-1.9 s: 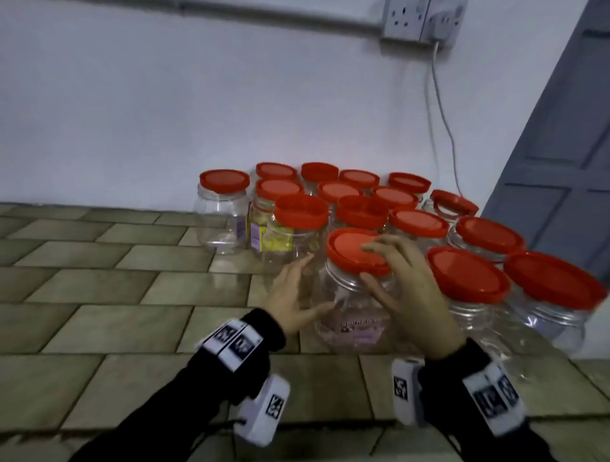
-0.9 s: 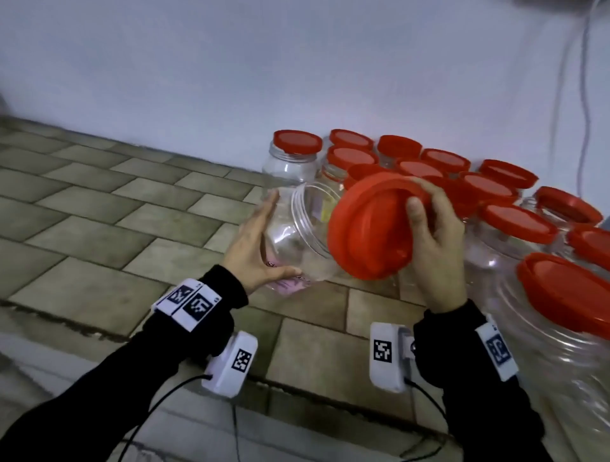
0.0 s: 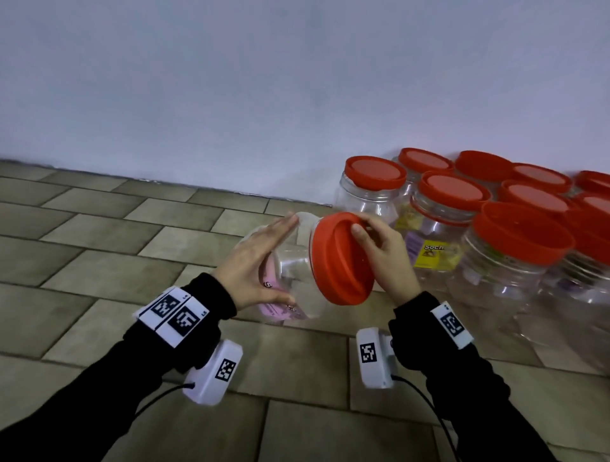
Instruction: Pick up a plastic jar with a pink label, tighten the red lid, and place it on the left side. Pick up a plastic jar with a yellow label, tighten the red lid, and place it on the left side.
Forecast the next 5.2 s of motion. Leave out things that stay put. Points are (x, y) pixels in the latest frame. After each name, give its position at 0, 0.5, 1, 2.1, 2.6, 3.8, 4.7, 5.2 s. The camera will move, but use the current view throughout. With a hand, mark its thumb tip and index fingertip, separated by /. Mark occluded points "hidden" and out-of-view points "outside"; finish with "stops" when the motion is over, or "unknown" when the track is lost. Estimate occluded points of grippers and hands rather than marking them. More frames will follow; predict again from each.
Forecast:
clear plastic jar with pink label: (289, 270) (287, 255) (285, 256) (283, 249) (285, 248) (284, 204) (288, 187) (288, 187)
red lid with handle: (341, 258) (334, 246) (334, 250) (329, 240) (333, 241) (290, 165) (293, 154) (293, 154)
clear plastic jar with yellow label: (367, 203) (367, 203) (367, 203) (367, 203) (367, 203) (367, 203) (367, 203) (352, 219)
left hand: (302, 306)/(298, 213) (297, 287)/(299, 205) (297, 285)/(299, 207) (295, 277)/(292, 201) (296, 275)/(293, 199) (285, 200)/(257, 172) (357, 222)/(330, 177) (353, 227)/(326, 184)
right hand: (351, 225)/(344, 215) (316, 283)/(345, 199) (313, 271)/(341, 202) (310, 269)/(320, 196) (318, 214)/(341, 219) (283, 197)/(314, 188) (356, 169)/(361, 141) (359, 200)/(366, 177)

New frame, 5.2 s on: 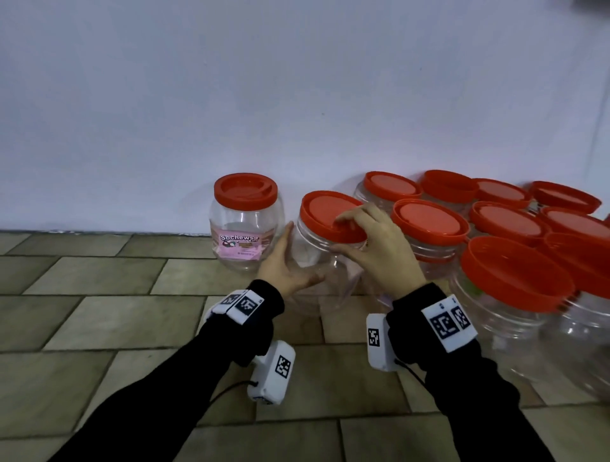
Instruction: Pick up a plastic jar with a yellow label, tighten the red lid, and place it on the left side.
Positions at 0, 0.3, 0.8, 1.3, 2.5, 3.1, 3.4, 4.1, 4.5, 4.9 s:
clear plastic jar with yellow label: (324, 267) (288, 274) (250, 352) (257, 350) (275, 351) (270, 353) (262, 346) (262, 342) stops
red lid with handle: (333, 215) (337, 209) (320, 298) (319, 305) (336, 321) (330, 316) (322, 313) (320, 304) (321, 305) (326, 308)
left hand: (327, 275)/(288, 224) (285, 296)/(254, 227) (256, 383)/(252, 272) (275, 358)/(262, 267) (295, 366)/(285, 272) (293, 369)/(282, 273) (283, 355)/(273, 267) (283, 348)/(271, 262) (281, 347)/(270, 262) (286, 353)/(277, 261)
right hand: (330, 247)/(335, 218) (351, 223)/(355, 203) (319, 255)/(309, 254) (315, 274)/(310, 244) (325, 377)/(316, 249) (317, 303)/(326, 260) (306, 356)/(293, 252) (318, 356)/(301, 246) (314, 339)/(301, 247) (311, 329)/(305, 252)

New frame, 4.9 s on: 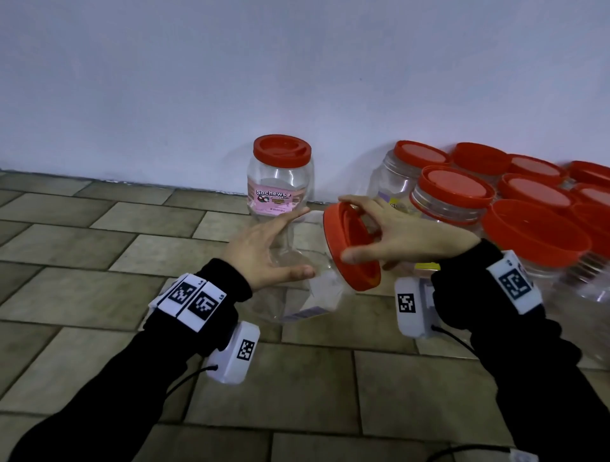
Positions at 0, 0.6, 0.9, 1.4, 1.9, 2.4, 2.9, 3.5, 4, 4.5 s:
clear plastic jar with yellow label: (297, 268) (295, 265) (274, 261) (274, 240) (268, 226) (295, 228) stops
red lid with handle: (352, 246) (345, 240) (310, 215) (278, 190) (272, 179) stops
plain clear plastic jar: (529, 278) (529, 278) (529, 278) (529, 278) (529, 278) (529, 278) (600, 322) (573, 325) (488, 333) (419, 284)
plain red lid: (535, 232) (535, 232) (535, 232) (535, 232) (535, 232) (535, 232) (519, 229) (517, 222) (426, 242) (400, 258)
left hand: (316, 271)/(312, 203) (311, 273)/(303, 203) (269, 242)/(254, 206) (241, 222)/(232, 199) (248, 218)/(231, 186) (375, 242)/(361, 186) (524, 312)/(456, 228) (481, 329)/(425, 237) (416, 345)/(370, 234) (387, 313)/(360, 220)
right hand: (339, 255)/(335, 199) (327, 228)/(335, 199) (324, 256)/(321, 214) (287, 240)/(315, 194) (287, 228)/(311, 189) (423, 223)/(431, 177) (544, 272)/(541, 241) outside/(607, 191) (475, 233)/(456, 232) (423, 237)/(407, 228)

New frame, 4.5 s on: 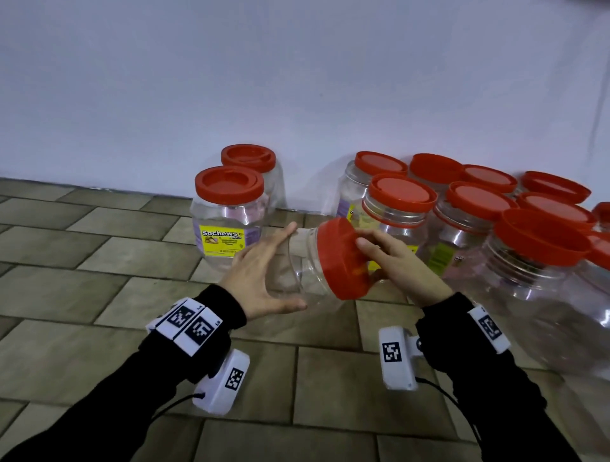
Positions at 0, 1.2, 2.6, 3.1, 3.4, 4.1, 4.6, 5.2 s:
plain clear plastic jar: (297, 267) (301, 277) (204, 290) (188, 279) stops
plain red lid: (343, 258) (349, 280) (208, 232) (187, 224) stops
yellow-label jar with red neck ring: (393, 231) (393, 231) (393, 231) (393, 231) (393, 231) (386, 238) (377, 245) (324, 263)
red lid with handle: (402, 192) (402, 192) (402, 192) (402, 192) (402, 192) (403, 191) (413, 186) (370, 241)
left hand: (311, 305)/(295, 220) (319, 313)/(315, 235) (179, 295)/(177, 239) (164, 259)/(139, 204) (278, 252)/(282, 206) (396, 247)/(358, 200) (376, 261)/(352, 198) (337, 280)/(324, 207)
right hand: (355, 237)/(345, 229) (347, 310)/(342, 232) (222, 291)/(249, 233) (235, 277)/(252, 234) (309, 267)/(310, 236) (396, 225)/(403, 191) (439, 185)/(449, 164) (388, 224)/(378, 219)

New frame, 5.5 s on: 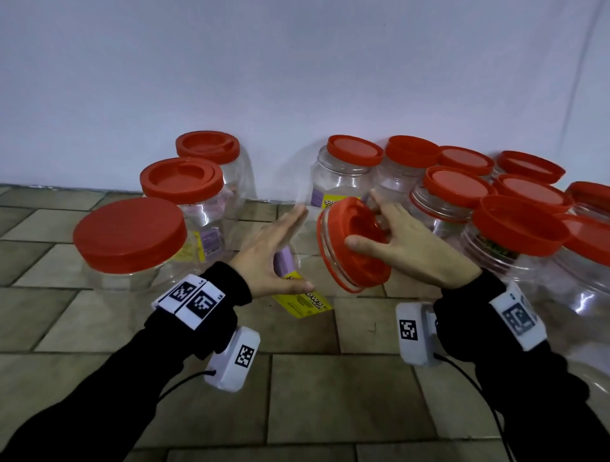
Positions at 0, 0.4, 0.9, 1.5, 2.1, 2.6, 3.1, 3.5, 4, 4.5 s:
yellow-label jar with red neck ring: (302, 269) (306, 265) (308, 265) (305, 263) (308, 264) (302, 264) (306, 266) (314, 280) (285, 336) (121, 399)
red lid with handle: (356, 242) (362, 250) (360, 255) (360, 251) (362, 247) (355, 243) (357, 246) (354, 241) (305, 270) (113, 310)
left hand: (317, 287)/(305, 202) (320, 290)/(316, 205) (320, 287)/(318, 204) (317, 285)/(312, 200) (324, 287)/(315, 206) (318, 294)/(307, 209) (322, 290)/(305, 209) (327, 294)/(296, 217) (294, 370)/(229, 273) outside/(19, 337)
right hand: (347, 235)/(359, 192) (347, 275)/(347, 196) (352, 301)/(337, 207) (357, 299)/(339, 204) (359, 299)/(356, 198) (344, 287)/(343, 195) (332, 228)/(355, 206) (353, 295)/(364, 249) (308, 367)/(317, 283) (86, 454)/(169, 305)

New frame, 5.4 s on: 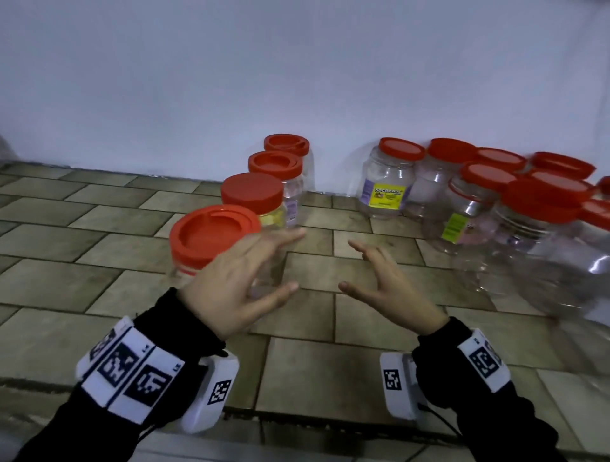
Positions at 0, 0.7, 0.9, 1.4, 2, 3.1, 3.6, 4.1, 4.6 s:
clear plastic jar with yellow label: (388, 187) (388, 187) (388, 187) (385, 186) (380, 219) (385, 223) (386, 224) (394, 227) (393, 228)
red lid with handle: (401, 149) (401, 149) (401, 149) (400, 151) (415, 184) (425, 207) (423, 214) (431, 221) (428, 229)
left hand: (303, 283)/(308, 231) (387, 218)/(385, 216) (385, 186)/(378, 174) (383, 196)/(358, 174) (383, 227)/(360, 199) (397, 223)/(381, 186) (398, 222)/(383, 188) (408, 229)/(395, 190) (406, 233)/(396, 193)
right hand: (338, 283)/(345, 238) (409, 200)/(406, 193) (403, 171)/(400, 164) (400, 168)/(400, 147) (436, 159)/(430, 156) (420, 232)/(418, 169) (414, 225)/(412, 180) (418, 205)/(415, 193) (426, 194)/(424, 194)

